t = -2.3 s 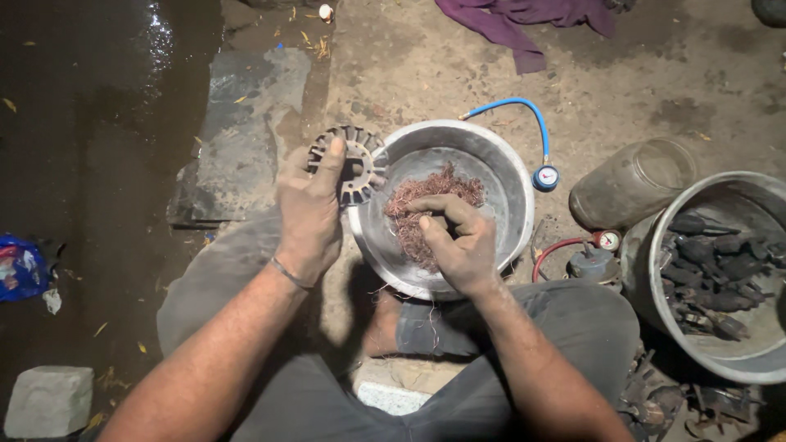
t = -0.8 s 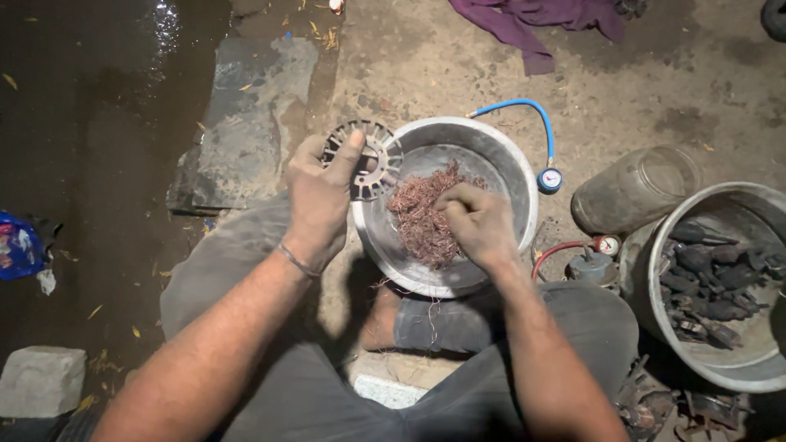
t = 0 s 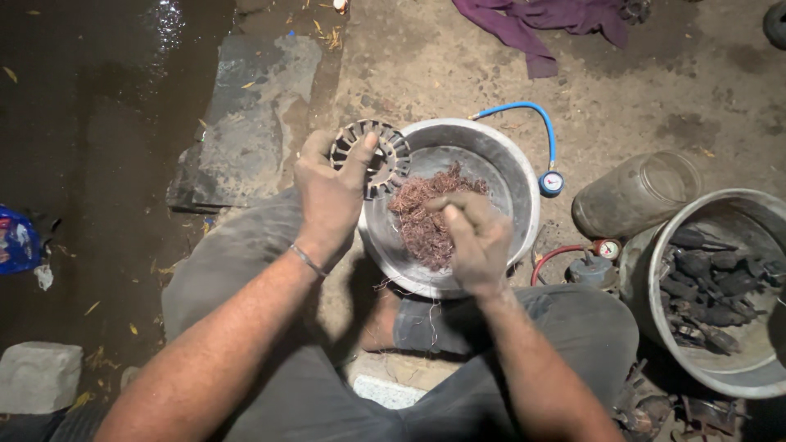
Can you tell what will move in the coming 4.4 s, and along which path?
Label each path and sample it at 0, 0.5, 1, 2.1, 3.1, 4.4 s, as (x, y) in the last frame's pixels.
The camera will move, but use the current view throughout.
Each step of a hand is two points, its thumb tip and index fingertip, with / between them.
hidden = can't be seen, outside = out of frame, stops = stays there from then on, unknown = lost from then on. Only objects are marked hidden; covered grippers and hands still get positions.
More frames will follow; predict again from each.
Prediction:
round slotted metal motor stator: (371, 160) (374, 167) (379, 170) (433, 132) (437, 134) (376, 170)
left hand: (373, 135)/(354, 148) (376, 143)/(364, 144) (377, 147)/(376, 152) (436, 111)/(423, 139) (445, 120)/(422, 131) (378, 148)/(365, 158)
right hand: (450, 207)/(433, 202) (418, 221)/(407, 217) (426, 218)/(421, 198) (484, 178)/(480, 177) (504, 173)/(497, 174) (450, 209)/(438, 205)

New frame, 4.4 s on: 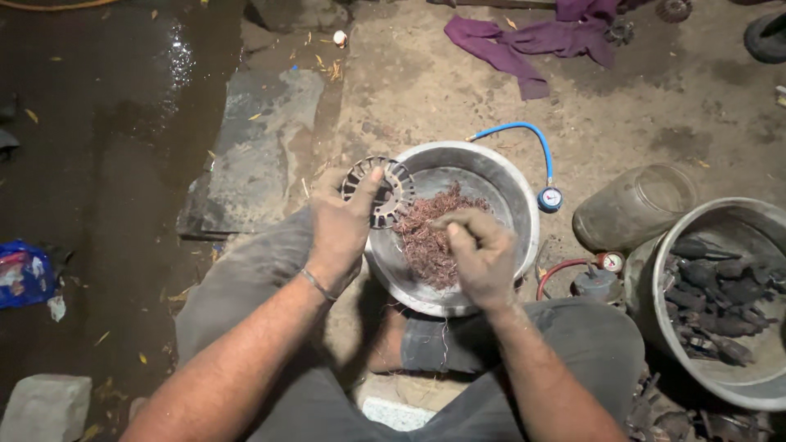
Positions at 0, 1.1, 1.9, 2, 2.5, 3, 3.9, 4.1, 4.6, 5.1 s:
right hand: (452, 227)/(439, 224) (438, 228)/(431, 216) (454, 236)/(442, 234) (450, 228)/(438, 225) (444, 232)/(432, 232) (439, 239)/(429, 233) (427, 232)/(424, 216) (439, 239)/(428, 238) (420, 236)/(422, 220) (437, 231)/(438, 231)

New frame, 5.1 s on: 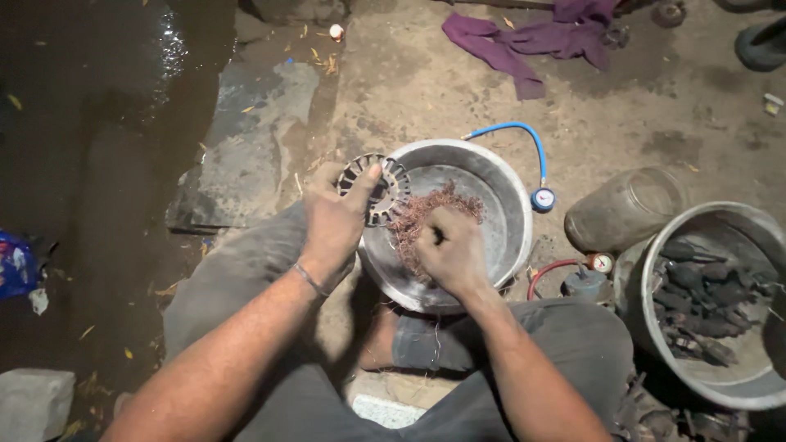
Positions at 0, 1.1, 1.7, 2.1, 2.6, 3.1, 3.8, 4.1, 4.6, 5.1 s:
round slotted metal motor stator: (373, 189) (380, 197) (385, 191) (387, 195) (382, 188) (386, 196) (375, 186) (376, 188) (395, 182) (390, 187)
left hand: (376, 168)/(366, 179) (386, 175)/(374, 181) (387, 169)/(373, 176) (388, 171)/(385, 180) (382, 166)/(372, 178) (392, 175)/(372, 178) (387, 173)/(366, 175) (387, 172)/(371, 178) (407, 166)/(391, 166) (396, 171)/(381, 171)
right hand: (431, 230)/(432, 230) (419, 236)/(414, 231) (416, 233)/(421, 238) (428, 233)/(423, 240) (420, 235)/(416, 218) (429, 234)/(428, 240) (434, 236)/(423, 234) (428, 233)/(419, 224) (457, 235)/(447, 236) (427, 231)/(421, 223)

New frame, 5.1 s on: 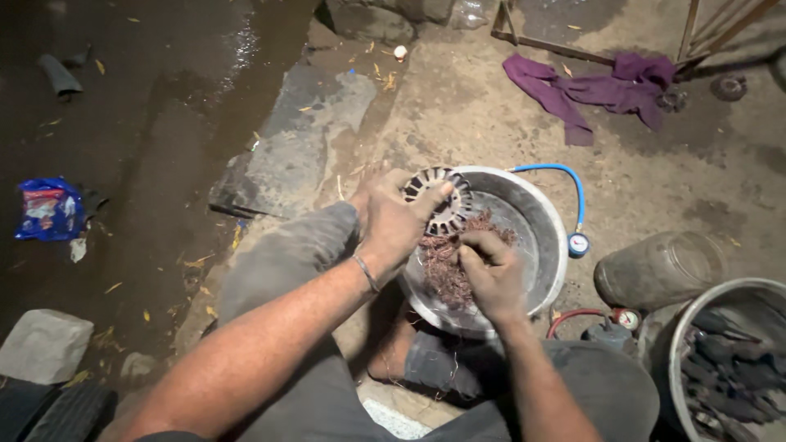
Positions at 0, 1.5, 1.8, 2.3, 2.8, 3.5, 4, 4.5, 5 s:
round slotted metal motor stator: (436, 201) (428, 195) (426, 197) (427, 199) (424, 195) (424, 190) (428, 197) stops
left hand: (446, 187)/(430, 184) (439, 180)/(419, 182) (437, 179)/(426, 183) (438, 183)/(423, 189) (434, 181)/(415, 183) (433, 177)/(417, 178) (438, 185)/(416, 186) stops
right hand: (461, 251)/(456, 242) (464, 262)/(455, 258) (459, 254)/(451, 251) (462, 254)/(455, 254) (485, 241)/(475, 237) (497, 244)/(489, 243) (473, 253)/(461, 244) (460, 255)/(450, 253) (447, 253)/(445, 251)

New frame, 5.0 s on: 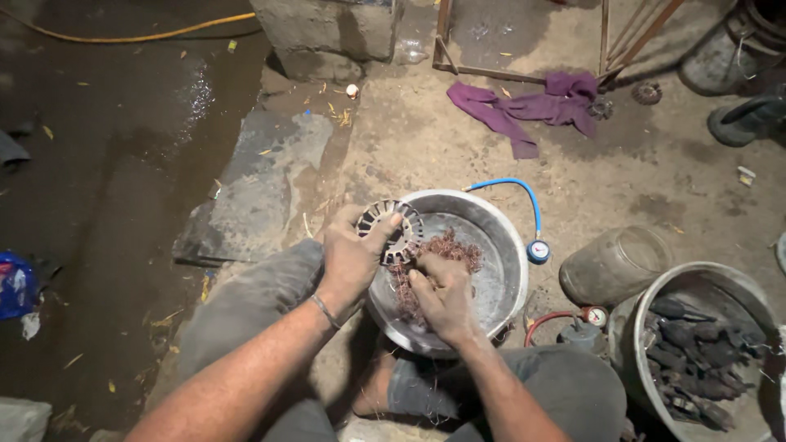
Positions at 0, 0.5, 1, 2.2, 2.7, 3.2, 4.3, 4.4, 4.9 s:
round slotted metal motor stator: (389, 232) (388, 231) (383, 227) (362, 229) (341, 223) (346, 225) (369, 221) (370, 229) (375, 224)
left hand: (394, 217)/(382, 217) (394, 219)/(375, 220) (391, 214)/(373, 214) (369, 215)/(351, 217) (348, 211)/(342, 219) (359, 214)/(347, 219) (375, 206)/(363, 213) (374, 213)/(369, 209) (379, 212)/(362, 217)
right hand: (414, 277)/(413, 275) (443, 271)/(432, 275) (436, 276)/(425, 269) (417, 279)/(409, 273) (392, 282)/(378, 280) (408, 275)/(404, 268) (428, 273)/(420, 273) (420, 278)/(413, 263) (428, 284)/(414, 285)

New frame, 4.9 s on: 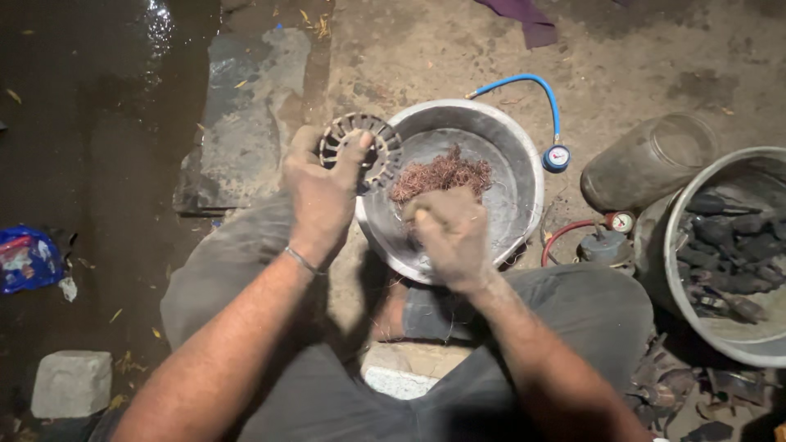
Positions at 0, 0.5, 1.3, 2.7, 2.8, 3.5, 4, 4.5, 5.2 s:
round slotted metal motor stator: (361, 153) (365, 162) (371, 161) (379, 164) (371, 159) (371, 157) (368, 155) (372, 156) (379, 164)
left hand: (362, 139)/(346, 148) (373, 145)/(354, 149) (375, 141)/(360, 144) (385, 144)/(371, 155) (379, 141)/(359, 146) (380, 142)/(353, 140) (374, 139)/(353, 142) (382, 140)/(356, 144) (384, 145)/(372, 155)
right hand: (428, 215)/(413, 216) (407, 212)/(403, 210) (420, 205)/(416, 183) (427, 207)/(424, 189) (422, 212)/(408, 211) (439, 199)/(422, 200) (433, 206)/(418, 206) (427, 215)/(416, 214) (443, 195)/(429, 199)

